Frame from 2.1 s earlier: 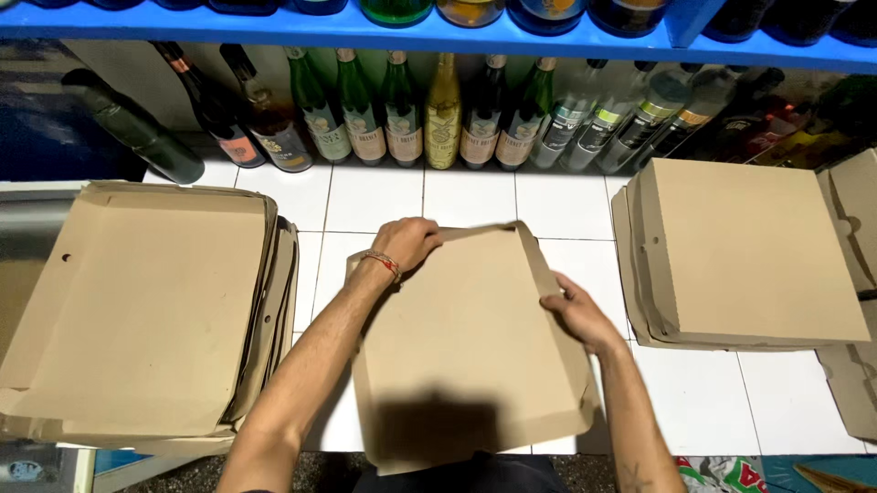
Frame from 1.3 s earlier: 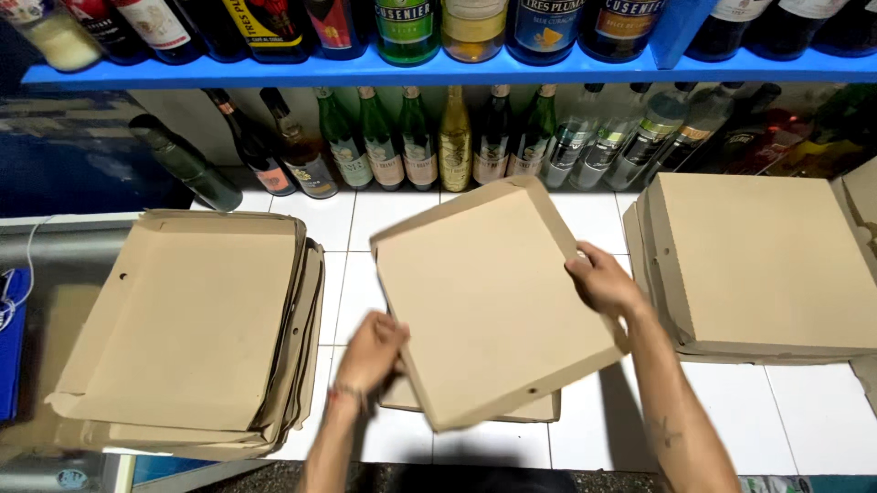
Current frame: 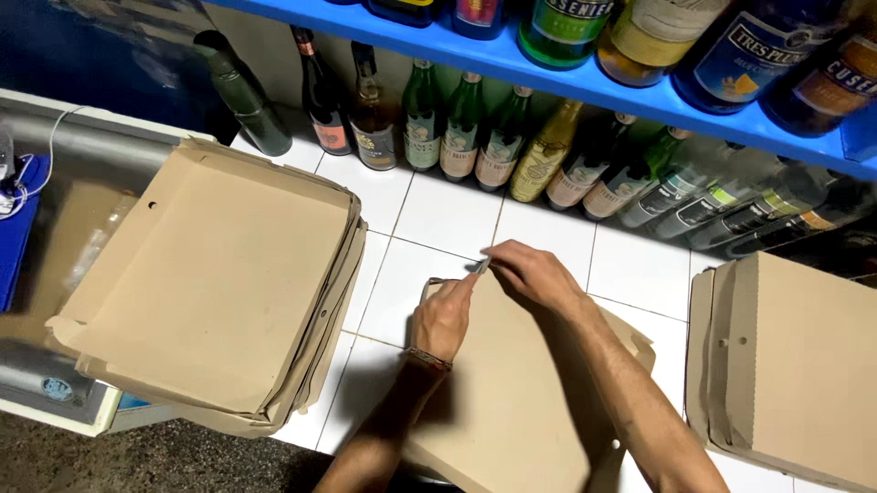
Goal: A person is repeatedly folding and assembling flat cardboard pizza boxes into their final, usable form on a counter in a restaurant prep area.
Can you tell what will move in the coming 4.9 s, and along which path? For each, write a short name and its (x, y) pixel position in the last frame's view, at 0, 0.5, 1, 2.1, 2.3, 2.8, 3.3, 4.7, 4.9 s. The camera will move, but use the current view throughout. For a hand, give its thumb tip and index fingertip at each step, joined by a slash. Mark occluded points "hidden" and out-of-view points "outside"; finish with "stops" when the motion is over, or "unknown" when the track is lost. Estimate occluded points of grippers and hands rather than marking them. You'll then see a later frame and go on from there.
brown cardboard pizza box lid: (514, 383) (508, 380) (508, 386) (510, 391) (505, 400) (493, 398) (497, 398) (493, 399) (490, 405)
left hand: (467, 293)/(476, 276) (466, 303)/(482, 280) (470, 300)/(483, 285) (453, 283)/(454, 281) (437, 293)/(437, 285) (556, 302)/(574, 279) (567, 312)/(579, 315) (434, 322)/(414, 294) (404, 354)/(381, 321)
right hand: (497, 266)/(483, 255) (502, 253)/(497, 251) (501, 268)/(487, 266) (606, 336)/(639, 319) (605, 364)/(639, 354) (605, 322)/(603, 309) (625, 319)/(612, 306) (588, 391)/(595, 379) (584, 402)/(582, 414)

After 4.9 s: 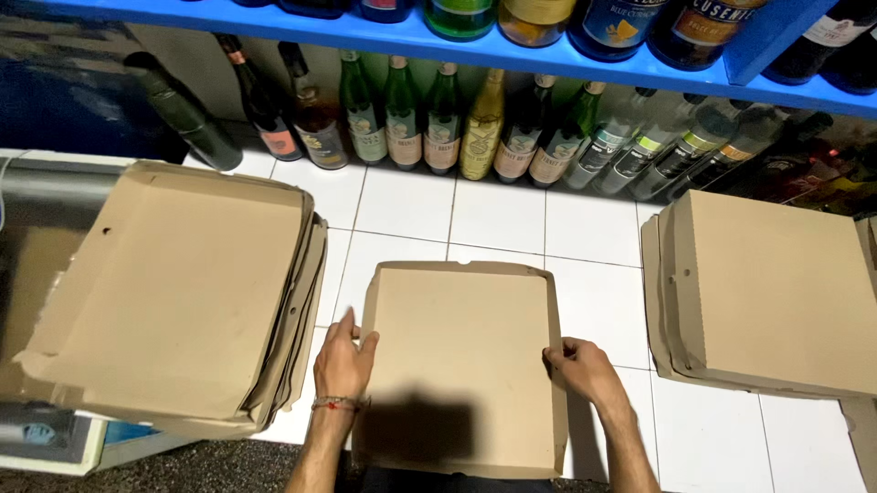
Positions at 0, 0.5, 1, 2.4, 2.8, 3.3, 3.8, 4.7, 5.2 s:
brown cardboard pizza box lid: (462, 367) (527, 288) (482, 366) (458, 367) (465, 384) (462, 362) (451, 361) stops
left hand: (373, 334)/(348, 307) (340, 325)/(346, 296) (393, 383)/(380, 365) (383, 429)/(388, 422) (385, 440)/(372, 454) (378, 439)/(376, 451) (369, 454)/(376, 452) (355, 444)/(337, 424) (409, 337)/(375, 309)
right hand: (547, 348)/(548, 361) (654, 334)/(641, 334) (566, 367)/(575, 338) (544, 400)/(553, 430) (546, 422)/(568, 448) (553, 434)/(554, 443) (550, 440)/(545, 444) (540, 417)/(553, 401) (515, 313)/(522, 289)

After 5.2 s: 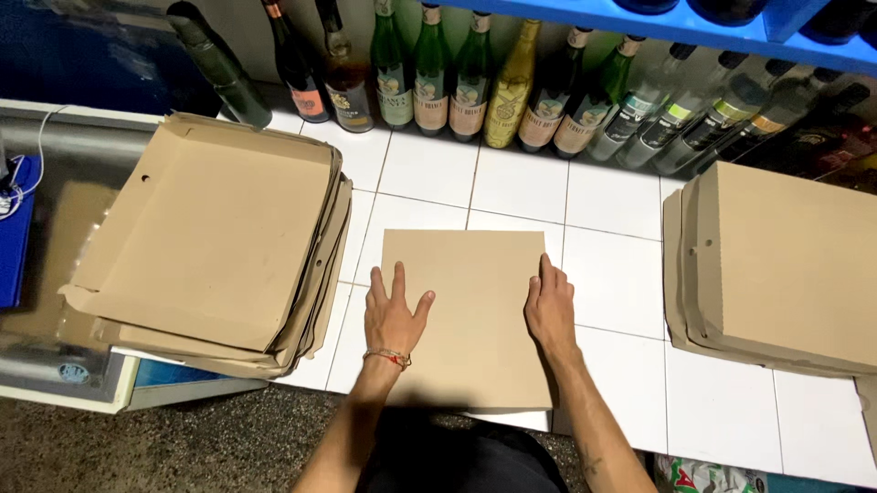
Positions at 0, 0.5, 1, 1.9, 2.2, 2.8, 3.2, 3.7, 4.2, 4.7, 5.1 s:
brown cardboard pizza box lid: (466, 318) (460, 325) (492, 308) (784, 317) (819, 278) (836, 268) (820, 262) (808, 261) (802, 261) (812, 261) (812, 261)
left hand: (431, 291)/(399, 265) (382, 291)/(377, 294) (412, 263)/(407, 271) (747, 299)/(681, 253) (821, 266)/(767, 224) (795, 357)/(744, 287) (765, 367)/(717, 296) (751, 352)/(744, 330) (745, 351)/(733, 330) (715, 366)/(688, 351) (667, 327)/(657, 309)
right hand: (535, 276)/(542, 254) (537, 283)/(537, 296) (591, 326)/(596, 317) outside outside outside outside outside (874, 384)/(872, 378) (866, 401)/(864, 395) outside

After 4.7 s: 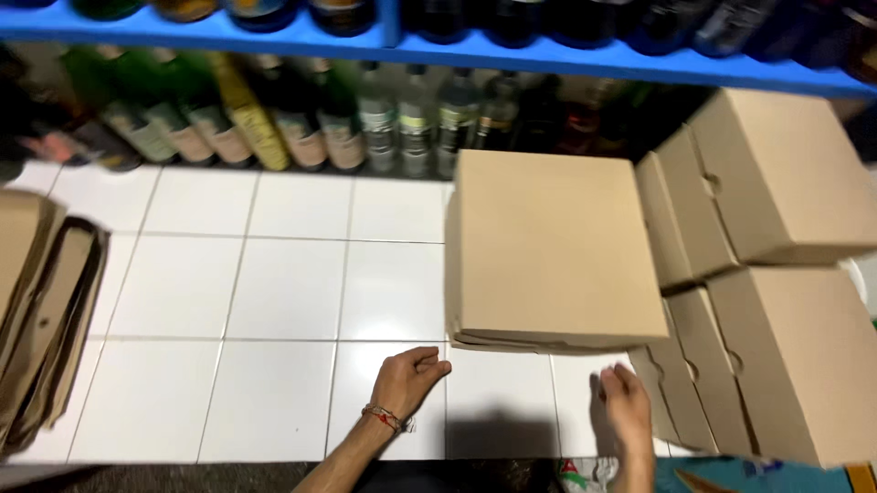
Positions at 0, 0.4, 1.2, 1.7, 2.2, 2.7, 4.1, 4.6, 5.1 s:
brown cardboard pizza box lid: (555, 246) (555, 246) (552, 245) (539, 250) (535, 252) (542, 252) (543, 253) (554, 248) (558, 256)
left hand: (449, 365)/(439, 353) (414, 333)/(417, 314) (400, 409)/(422, 377) (333, 388)/(347, 387) (440, 321)/(421, 290) (461, 308)/(452, 266) (496, 366)/(454, 273) (488, 356)/(447, 297) (481, 377)/(452, 313)
right hand: (605, 371)/(616, 364) (567, 310)/(547, 298) (444, 309)/(491, 268) (424, 332)/(497, 311) (559, 337)/(595, 332) (642, 324)/(661, 324) (661, 324)/(674, 319) (681, 336)/(663, 336) (675, 360)/(651, 343)

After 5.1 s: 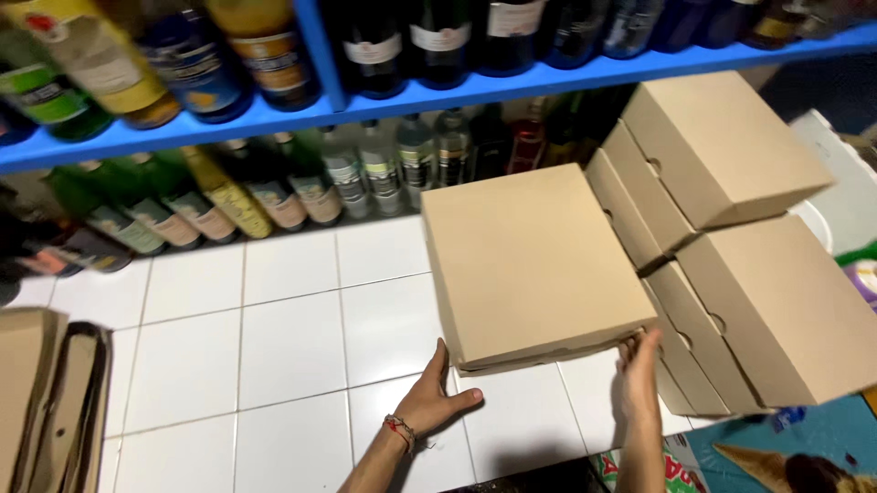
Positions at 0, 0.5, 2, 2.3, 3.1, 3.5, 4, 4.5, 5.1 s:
brown cardboard pizza box tray: (21, 383) (21, 383) outside (21, 431) (325, 402) (330, 401) (338, 405) (341, 404) (345, 392)
left hand: (481, 395)/(444, 340) (284, 438)/(283, 402) outside outside outside/(61, 482) (176, 415)/(173, 397) (183, 343)/(182, 330) (179, 332)/(191, 326) (185, 335)/(194, 332)
right hand: (661, 338)/(639, 326) (419, 434)/(417, 417) outside outside (329, 421)/(342, 401) (358, 402)/(372, 391) (288, 365)/(296, 345) (217, 325)/(214, 319) (216, 327)/(208, 324)

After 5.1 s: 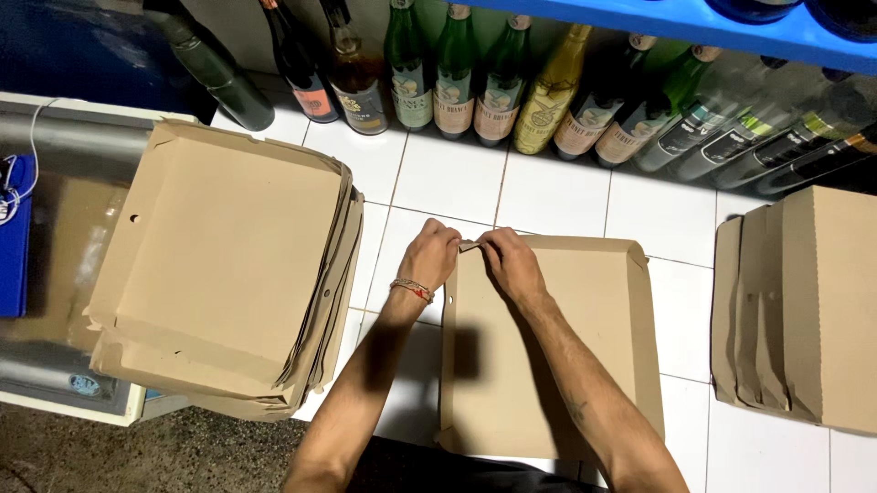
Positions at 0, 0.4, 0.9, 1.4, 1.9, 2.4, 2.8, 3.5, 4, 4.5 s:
brown cardboard pizza box tray: (548, 345) (556, 346) (549, 346) (547, 349) (540, 355) (538, 355) (540, 352) (541, 354) (542, 348) (526, 299)
left hand: (455, 242)/(460, 241) (460, 246)/(468, 247) (459, 239)/(462, 234) (587, 255)/(600, 233) (611, 241)/(625, 250) (619, 239)/(620, 245) (618, 238)/(618, 241) (616, 247)/(617, 255) (515, 257)/(519, 248) (439, 321)/(428, 271)
right hand: (487, 246)/(479, 240) (485, 244)/(480, 233) (503, 248)/(499, 236) (634, 276)/(644, 263) (630, 274)/(628, 263) (629, 272)/(626, 264) (628, 271)/(626, 264) (631, 267)/(629, 259) (642, 329)/(643, 324) (620, 360)/(657, 345)

